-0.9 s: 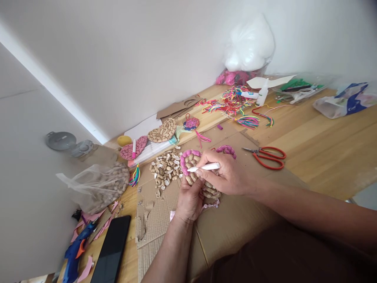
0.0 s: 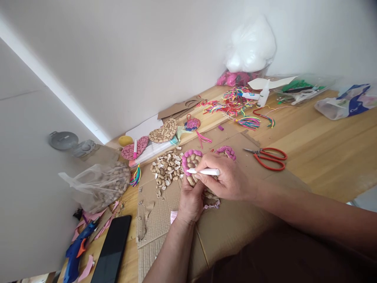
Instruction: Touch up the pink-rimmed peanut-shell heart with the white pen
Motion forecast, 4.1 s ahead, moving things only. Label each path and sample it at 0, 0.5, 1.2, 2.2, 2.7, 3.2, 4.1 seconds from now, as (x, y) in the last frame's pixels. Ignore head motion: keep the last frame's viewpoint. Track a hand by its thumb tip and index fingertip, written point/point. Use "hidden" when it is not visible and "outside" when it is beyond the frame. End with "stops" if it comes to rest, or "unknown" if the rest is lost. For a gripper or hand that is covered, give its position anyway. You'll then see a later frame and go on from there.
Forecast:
pink-rimmed peanut-shell heart with tassel: (206, 171) (206, 171) (206, 172) (209, 182) (210, 182) (209, 180) (198, 166)
white pen: (204, 171) (204, 170) (182, 173) (175, 168) (173, 167) (171, 167) (239, 136)
left hand: (207, 176)/(196, 162) (206, 176)/(196, 163) (206, 177)/(201, 168) (203, 175)/(197, 167) (204, 175)/(196, 166) (202, 174)/(195, 164) (193, 171)/(186, 162)
right hand: (201, 173)/(200, 174) (200, 172)/(199, 174) (179, 175)/(184, 176) (177, 170)/(178, 173) (173, 171)/(175, 169) (173, 171)/(174, 169) (235, 133)/(236, 135)

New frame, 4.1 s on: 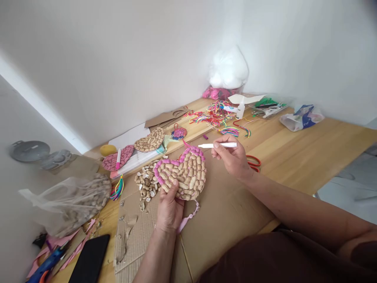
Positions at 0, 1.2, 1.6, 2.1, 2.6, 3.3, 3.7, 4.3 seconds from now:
white pen: (218, 145) (222, 145) (218, 149) (212, 155) stops
left hand: (178, 180)/(172, 171) (175, 180)/(171, 170) (175, 180)/(171, 171) (173, 179)/(169, 169) (174, 180)/(172, 170) (169, 185)/(173, 170) (177, 187)/(176, 171) (179, 184)/(175, 172)
right hand: (214, 143)/(216, 145) (220, 143)/(211, 143) (213, 150)/(208, 147) (203, 162)/(203, 155) (201, 166)/(205, 157) stops

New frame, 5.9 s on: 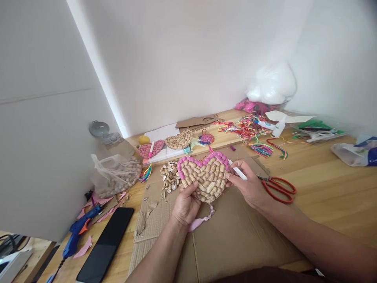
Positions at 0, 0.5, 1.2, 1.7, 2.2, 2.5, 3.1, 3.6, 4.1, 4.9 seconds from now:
white pen: (237, 170) (237, 171) (237, 170) (237, 171) (245, 162) (250, 160) (253, 161) (242, 171) (236, 178) (232, 178)
left hand: (198, 182)/(197, 172) (198, 181)/(198, 174) (202, 185)/(198, 181) (202, 185)/(197, 173) (201, 185)/(196, 172) (202, 184)/(197, 172) (200, 183)/(195, 173) (197, 180)/(196, 172) (204, 185)/(197, 171) (204, 186)/(200, 172)
right hand: (224, 173)/(231, 170) (224, 174)/(232, 171) (225, 174)/(231, 170) (224, 174)/(231, 170) (236, 160)/(237, 161) (241, 158)/(242, 160) (246, 155)/(240, 158) (237, 166)/(237, 173) (230, 174)/(231, 182) (228, 177)/(228, 182)

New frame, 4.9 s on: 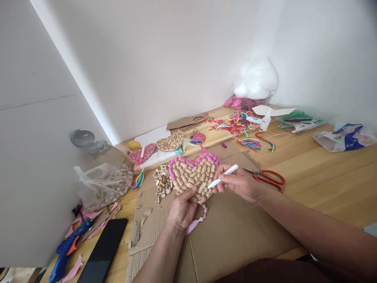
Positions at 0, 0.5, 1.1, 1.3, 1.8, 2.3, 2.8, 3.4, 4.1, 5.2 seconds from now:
pink-rimmed peanut-shell heart with tassel: (196, 178) (195, 178) (193, 177) (191, 175) (191, 174) (197, 178) (212, 190) (229, 215) (228, 228) (230, 218)
white pen: (223, 176) (222, 177) (226, 171) (232, 165) (234, 165) (233, 165) (236, 164) (241, 163) (225, 170) (231, 161)
left hand: (197, 186)/(192, 173) (196, 186)/(193, 176) (192, 182)/(189, 173) (190, 180)/(190, 172) (196, 186)/(190, 173) (200, 189)/(195, 174) (211, 194)/(205, 182) (213, 218)/(221, 217) (212, 234)/(216, 232) (223, 259)/(226, 235)
right hand: (219, 176)/(219, 180) (218, 177)/(219, 180) (222, 170)/(222, 175) (226, 162)/(227, 168) (226, 161)/(228, 168) (225, 162)/(228, 168) (228, 161)/(231, 167) (232, 160)/(234, 165) (224, 165)/(220, 170) (226, 158)/(223, 163)

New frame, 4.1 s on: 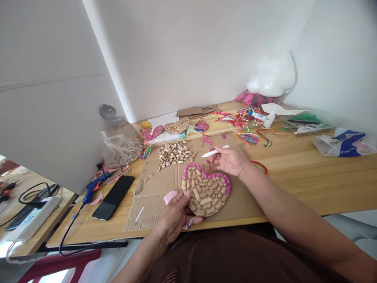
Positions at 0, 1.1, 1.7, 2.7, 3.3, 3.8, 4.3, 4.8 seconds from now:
pink-rimmed peanut-shell heart with tassel: (206, 192) (209, 186) (210, 186) (211, 186) (211, 187) (210, 184) (202, 187) (200, 193)
white pen: (215, 152) (221, 145) (220, 148) (218, 147) (219, 146) (221, 145) (225, 151) (227, 161)
left hand: (193, 193)/(197, 194) (197, 209)/(203, 196) (199, 213)/(206, 204) (201, 214)/(210, 206) (200, 214)/(208, 203) (194, 209)/(197, 193) (178, 195)/(181, 186) (174, 193)/(178, 186)
right hand: (215, 148)/(210, 151) (216, 141)/(215, 146) (216, 143)/(213, 149) (218, 143)/(211, 147) (216, 141)/(213, 146) (219, 139)/(215, 145) (224, 145)/(218, 151) (227, 156)/(220, 162)

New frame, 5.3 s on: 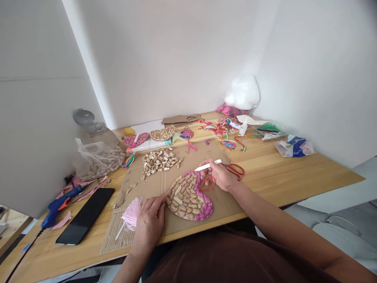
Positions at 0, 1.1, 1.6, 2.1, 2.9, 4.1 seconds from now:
white pen: (208, 165) (208, 165) (205, 169) (206, 168) (208, 167) (221, 187)
left hand: (164, 204)/(168, 195) (203, 200)/(207, 194) (209, 186)/(206, 186) (206, 185)/(204, 187) (165, 202)/(164, 192) (167, 204)/(168, 194)
right hand: (209, 162)/(202, 168) (210, 162)/(203, 166) (205, 167)/(200, 169) (205, 165)/(198, 167) (207, 163)/(203, 168) (217, 187)/(211, 185)

